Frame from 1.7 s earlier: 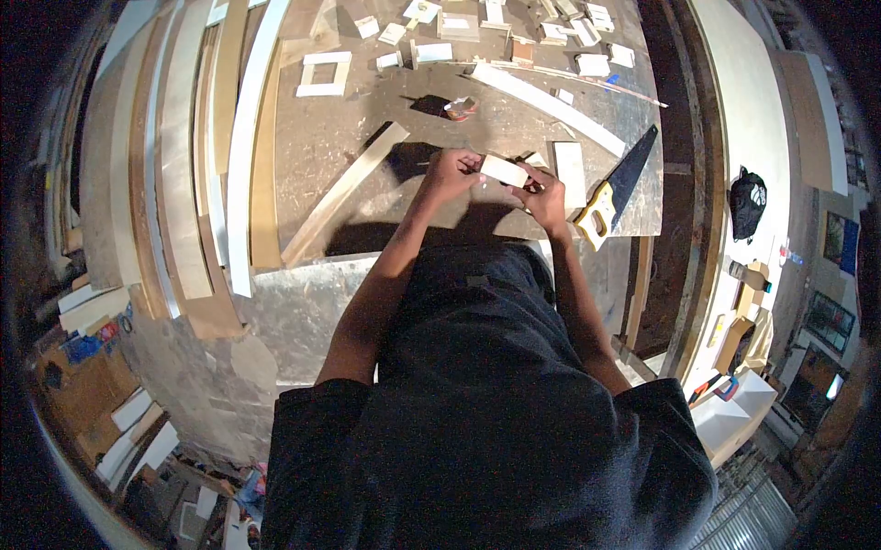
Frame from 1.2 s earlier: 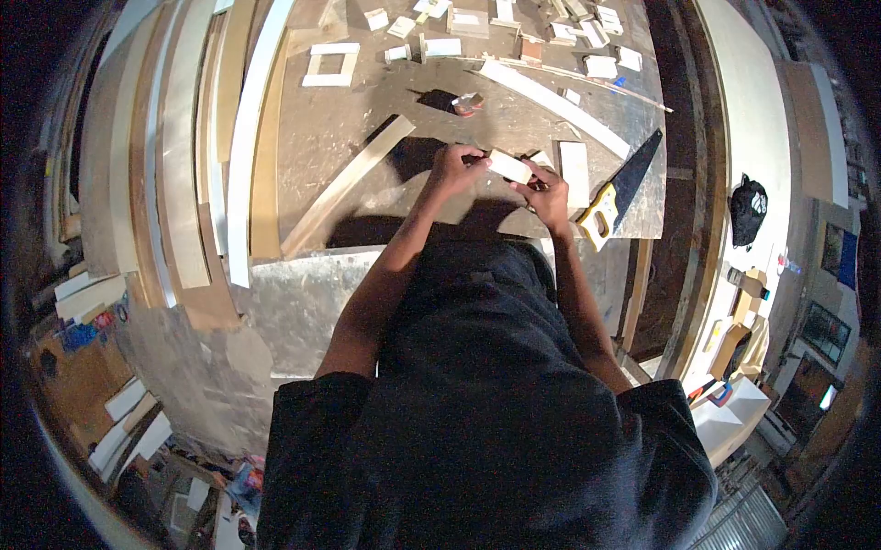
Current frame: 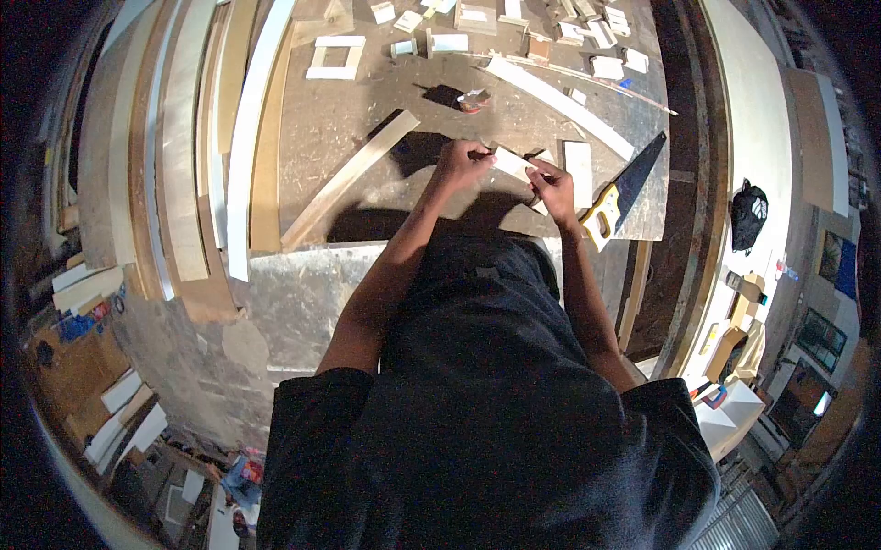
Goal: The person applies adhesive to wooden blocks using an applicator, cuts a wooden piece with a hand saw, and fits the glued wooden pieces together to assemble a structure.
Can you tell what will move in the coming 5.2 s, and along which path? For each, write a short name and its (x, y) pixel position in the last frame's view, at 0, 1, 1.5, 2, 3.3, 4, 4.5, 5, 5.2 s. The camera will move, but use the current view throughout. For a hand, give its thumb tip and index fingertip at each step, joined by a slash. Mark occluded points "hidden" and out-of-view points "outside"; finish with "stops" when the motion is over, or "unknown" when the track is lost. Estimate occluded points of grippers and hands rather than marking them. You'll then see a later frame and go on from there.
small rectangular wooden block: (513, 165) (531, 175) (596, 231) (681, 248) (674, 194) (688, 197) stops
hand saw with yellow handle: (621, 194) (621, 194) (621, 194) (650, 185) (712, 218) (680, 191) (678, 191) (731, 219) (735, 221)
left hand: (494, 160)/(486, 157) (484, 134)/(473, 138) (608, 218)/(607, 225) (685, 242)/(680, 236) (676, 197)/(677, 190) (685, 188)/(689, 175) (674, 178)/(678, 165) stops
right hand: (527, 171)/(531, 160) (551, 186)/(562, 170) (628, 257)/(646, 255) (614, 242)/(618, 227) (708, 227)/(706, 225) (680, 201)/(680, 199) (679, 203)/(677, 201) (732, 234)/(729, 235) (738, 238)/(729, 239)

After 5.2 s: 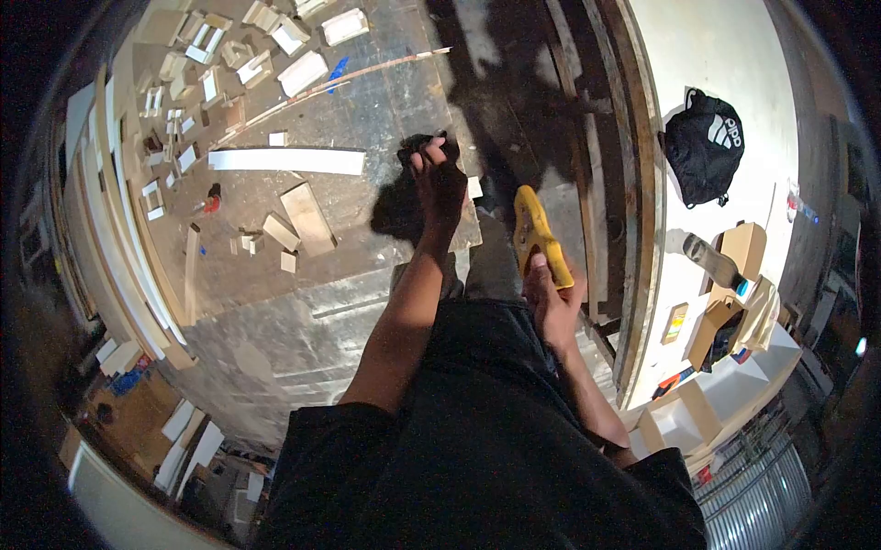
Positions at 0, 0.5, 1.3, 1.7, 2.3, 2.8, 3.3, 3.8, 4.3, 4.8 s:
hand saw with yellow handle: (530, 220) (490, 213) (486, 204) (490, 194) (489, 191) (486, 199) (488, 200) (500, 218) (495, 213) (495, 211)
right hand: (539, 256)/(530, 255) (496, 272)/(498, 269) (488, 274)/(499, 264) (493, 258)/(497, 267) (489, 260)/(499, 282) (496, 271)/(499, 276) (495, 280)/(519, 277) (503, 295)/(512, 306) (492, 291)/(503, 303) (498, 277)/(509, 280)

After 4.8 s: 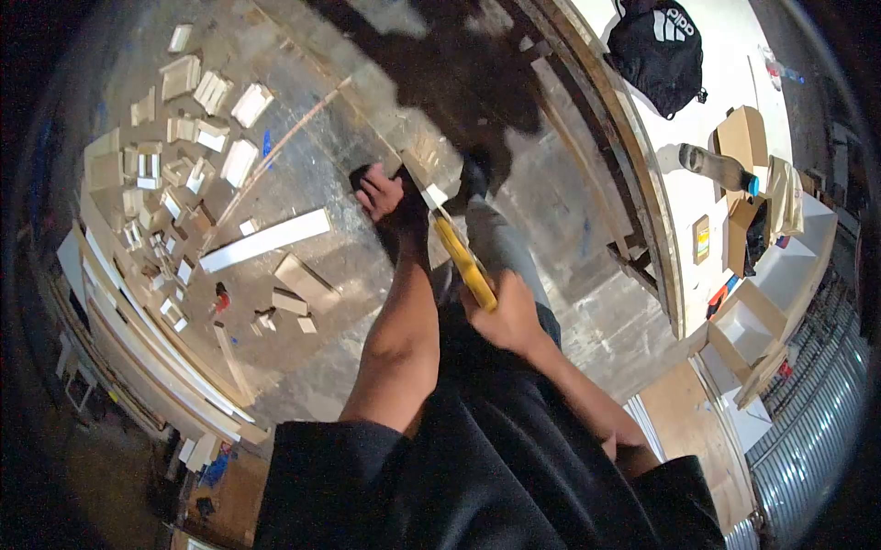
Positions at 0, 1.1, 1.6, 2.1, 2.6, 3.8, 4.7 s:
hand saw with yellow handle: (443, 228) (467, 259) (444, 224) (452, 227) (430, 224) (435, 228) (447, 231)
right hand: (474, 288)/(489, 284) (496, 330)/(507, 329) (466, 298)/(484, 290) (483, 285)/(511, 285) (436, 280)/(456, 287) (444, 284)/(474, 269) (458, 280)/(487, 274)

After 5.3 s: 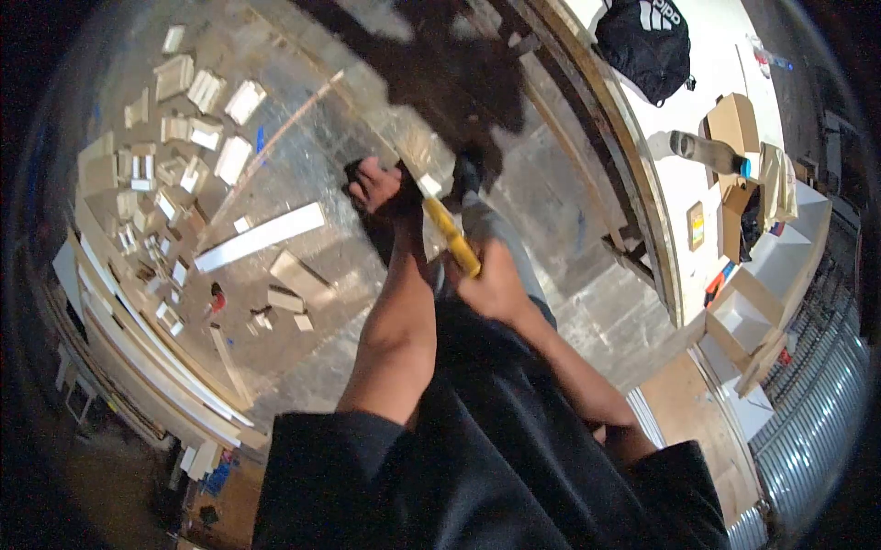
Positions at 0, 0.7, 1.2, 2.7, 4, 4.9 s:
small rectangular wooden block: (421, 188) (421, 190) (420, 190) (421, 189) (420, 186) (389, 207)
hand saw with yellow handle: (435, 213) (481, 234) (487, 229) (491, 234) (486, 240) (521, 216)
left hand: (390, 182)/(378, 172) (388, 173)/(378, 162) (388, 177)/(379, 167) (389, 173)/(381, 166) (386, 173)/(378, 166) (350, 178)/(358, 178)
right hand: (456, 265)/(469, 263) (489, 296)/(495, 297) (483, 281)/(496, 285) (492, 283)/(503, 286) (486, 299)/(491, 293) (532, 243)/(538, 255)

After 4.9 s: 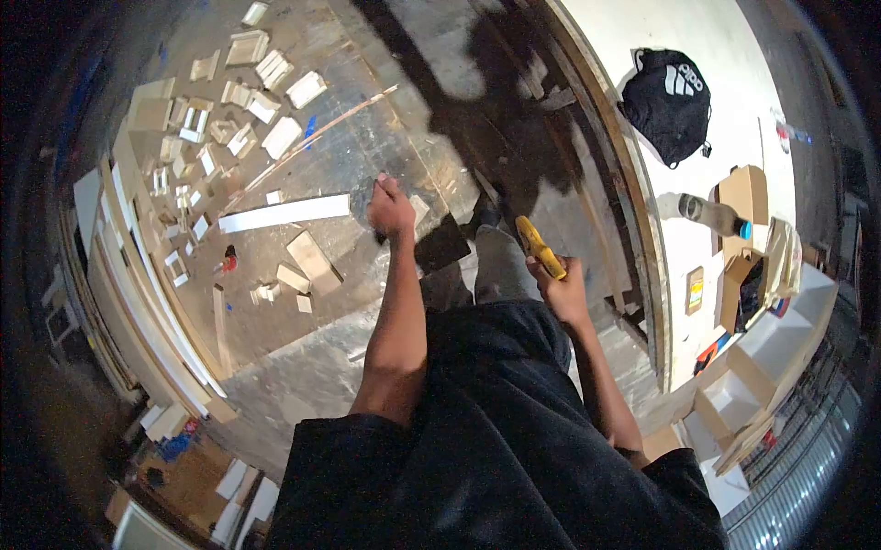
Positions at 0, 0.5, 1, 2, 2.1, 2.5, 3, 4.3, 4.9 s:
small rectangular wooden block: (412, 210) (386, 255) (329, 315) (270, 357) (266, 359) (277, 343) (245, 370) (240, 322) (207, 350)
hand saw with yellow handle: (523, 228) (493, 213) (432, 252) (383, 221) stops
left hand: (384, 176)/(390, 179) (331, 235)/(390, 222) (287, 295)/(317, 293) (242, 353)/(257, 348) (240, 357)/(253, 345) (254, 353)/(271, 331) (226, 371)/(245, 364) (233, 353)/(229, 342) (209, 359)/(212, 347)
right hand: (531, 260)/(535, 274) (497, 268)/(511, 272) (446, 336)/(450, 330) (371, 311)/(371, 298) (368, 311)/(370, 298) (265, 390)/(261, 370) (252, 372)/(260, 376) (246, 329)/(239, 314) (195, 313)/(197, 298)

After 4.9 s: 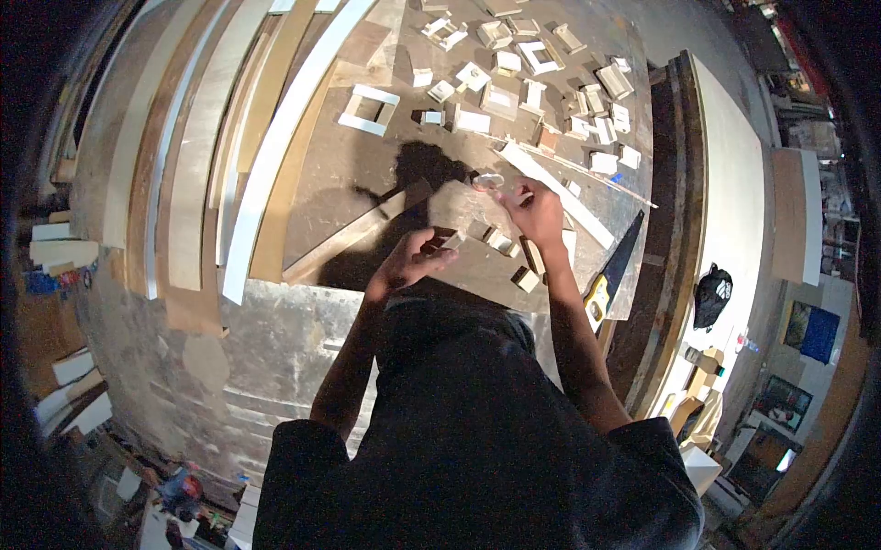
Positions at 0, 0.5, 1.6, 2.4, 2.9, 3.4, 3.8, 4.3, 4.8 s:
small rectangular wooden block: (449, 243) (460, 171) (450, 167) (459, 173) (447, 179) (502, 235) (498, 283) (493, 305) (494, 301)
thin glue applicator stick: (501, 190) (497, 184) (504, 178) (498, 186) (532, 183) (572, 223) (564, 270) (582, 297) (571, 286)
left hand: (456, 259)/(455, 246) (474, 174)/(463, 177) (462, 169)/(456, 171) (471, 177)/(464, 177) (435, 165)/(457, 169) (486, 206)/(523, 217) (472, 242)/(517, 271) (461, 271)/(519, 301) (457, 268)/(512, 283)
right hand: (500, 198)/(518, 189) (502, 180)/(503, 180) (524, 173)/(524, 181) (517, 177)/(513, 185) (547, 189)/(548, 190) (596, 237)/(592, 225) (587, 293)/(593, 273) (609, 316)/(613, 308) (598, 313)/(604, 304)

